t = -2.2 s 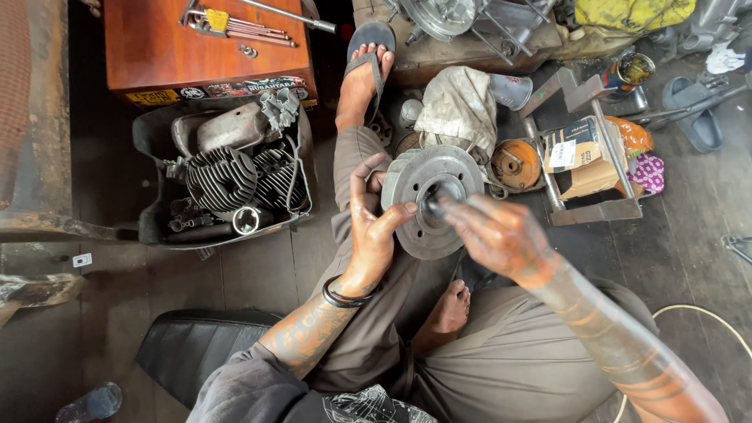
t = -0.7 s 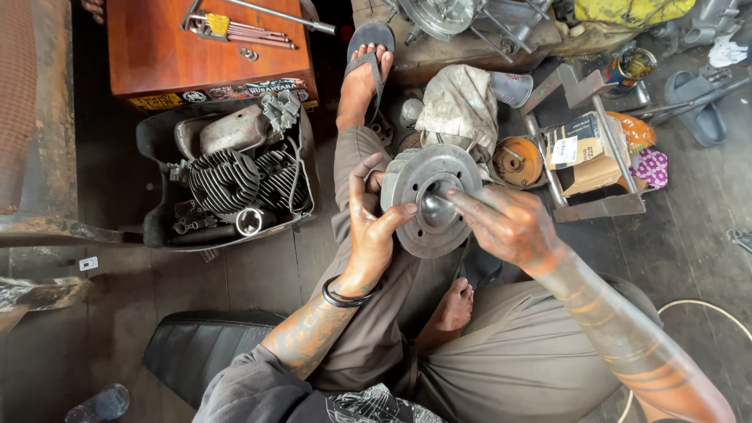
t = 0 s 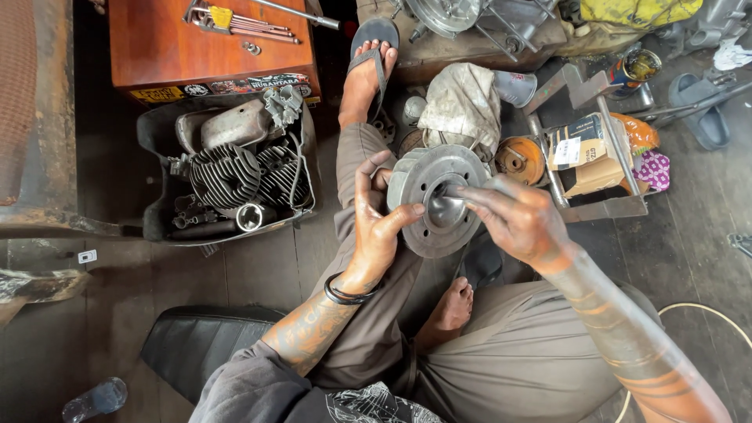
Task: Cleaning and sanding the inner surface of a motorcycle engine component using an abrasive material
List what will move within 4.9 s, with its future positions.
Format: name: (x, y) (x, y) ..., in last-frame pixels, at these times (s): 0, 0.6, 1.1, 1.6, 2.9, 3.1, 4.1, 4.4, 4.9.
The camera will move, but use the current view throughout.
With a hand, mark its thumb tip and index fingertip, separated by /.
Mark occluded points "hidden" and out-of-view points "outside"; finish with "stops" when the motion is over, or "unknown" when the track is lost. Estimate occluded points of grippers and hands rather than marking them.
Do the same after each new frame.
right hand: (471, 201)/(459, 192) (461, 209)/(448, 202) (467, 201)/(451, 191) (465, 202)/(450, 192) (470, 204)/(456, 201) (468, 202)/(453, 196) stops

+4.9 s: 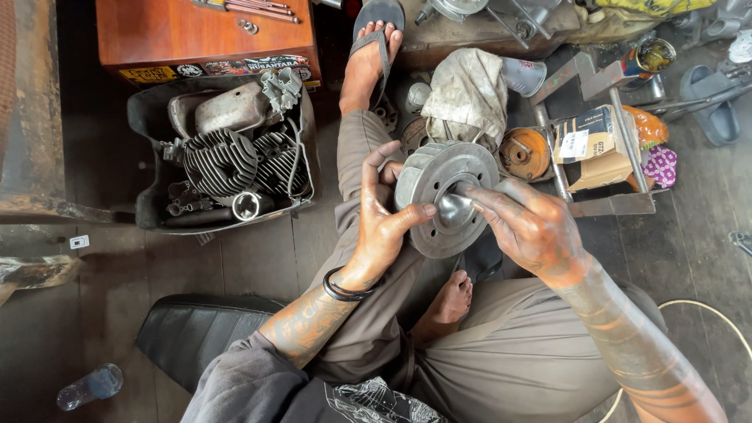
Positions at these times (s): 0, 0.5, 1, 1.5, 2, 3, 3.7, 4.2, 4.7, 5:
round finned metal cylinder head: (448, 199) (446, 198) (446, 198) (447, 200) (447, 198) (442, 193) (396, 168) (392, 173) (431, 221) (437, 221)
small folded piece of sandpaper: (463, 188) (462, 188) (459, 192) (463, 188) (462, 188) (451, 188) (594, 158) (649, 139) (646, 146) (650, 146)
left hand: (435, 212)/(396, 144) (434, 211)/(396, 143) (435, 211)/(396, 143) (435, 212)/(396, 144) (436, 212)/(396, 143) (425, 206)/(388, 140) (344, 172)/(371, 149) (339, 174)/(367, 153) (388, 212)/(410, 158) (395, 214)/(414, 158)
right hand: (481, 200)/(466, 191) (479, 202)/(466, 193) (478, 201)/(467, 197) (479, 202)/(467, 194) (479, 200)/(467, 193) (472, 202)/(462, 193) (608, 145)/(600, 148) (674, 146)/(644, 163) (671, 153)/(640, 168) (677, 155)/(646, 156)

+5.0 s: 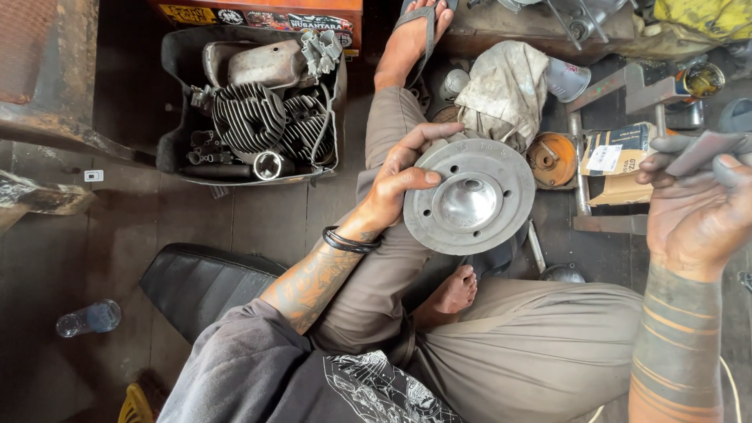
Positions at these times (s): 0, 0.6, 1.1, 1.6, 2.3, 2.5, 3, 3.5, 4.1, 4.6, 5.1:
round finned metal cylinder head: (469, 196) (467, 187) (467, 183) (467, 191) (468, 176) (469, 174) (471, 173) (467, 179) (469, 182) (469, 182) (470, 172)
small folded piece of sandpaper: (701, 153) (709, 156) (688, 152) (647, 160) (678, 172) (675, 168) (587, 167) (478, 185) (477, 184) (473, 194) (490, 173)
left hand: (428, 182)/(457, 129) (426, 175)/(454, 121) (424, 172)/(454, 118) (425, 177)/(445, 120) (420, 166)/(439, 105) (419, 164)/(438, 104) (430, 171)/(422, 109) (459, 186)/(424, 118) (455, 187)/(422, 119) (456, 189)/(411, 122) (456, 190)/(409, 140)
right hand: (729, 165)/(694, 163) (742, 160)/(703, 175) (715, 160)/(699, 138) (658, 177)/(668, 163) (674, 182)/(658, 172) (672, 171)/(644, 165) (576, 190)/(594, 158) (486, 193)/(476, 190) (485, 201)/(473, 189) (488, 199)/(479, 184) (486, 180)/(497, 156)

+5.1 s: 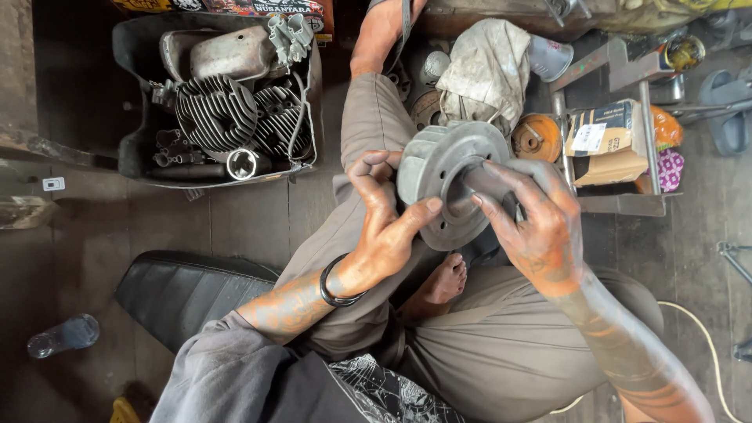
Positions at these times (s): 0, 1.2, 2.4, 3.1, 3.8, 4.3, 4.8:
small folded piece of sandpaper: (478, 183) (474, 188) (469, 198) (474, 221) (480, 212) (464, 193) (454, 205)
left hand: (442, 205)/(387, 150) (427, 205)/(417, 163) (431, 206)/(419, 165) (416, 205)/(419, 156) (415, 204)/(417, 156) (431, 204)/(419, 165) (428, 205)/(419, 167)
right hand: (474, 192)/(485, 165) (483, 189)/(477, 178) (486, 199)/(478, 197) (481, 225)/(479, 213) (481, 220)/(481, 210) (470, 199)/(465, 193) (460, 209)/(448, 207)

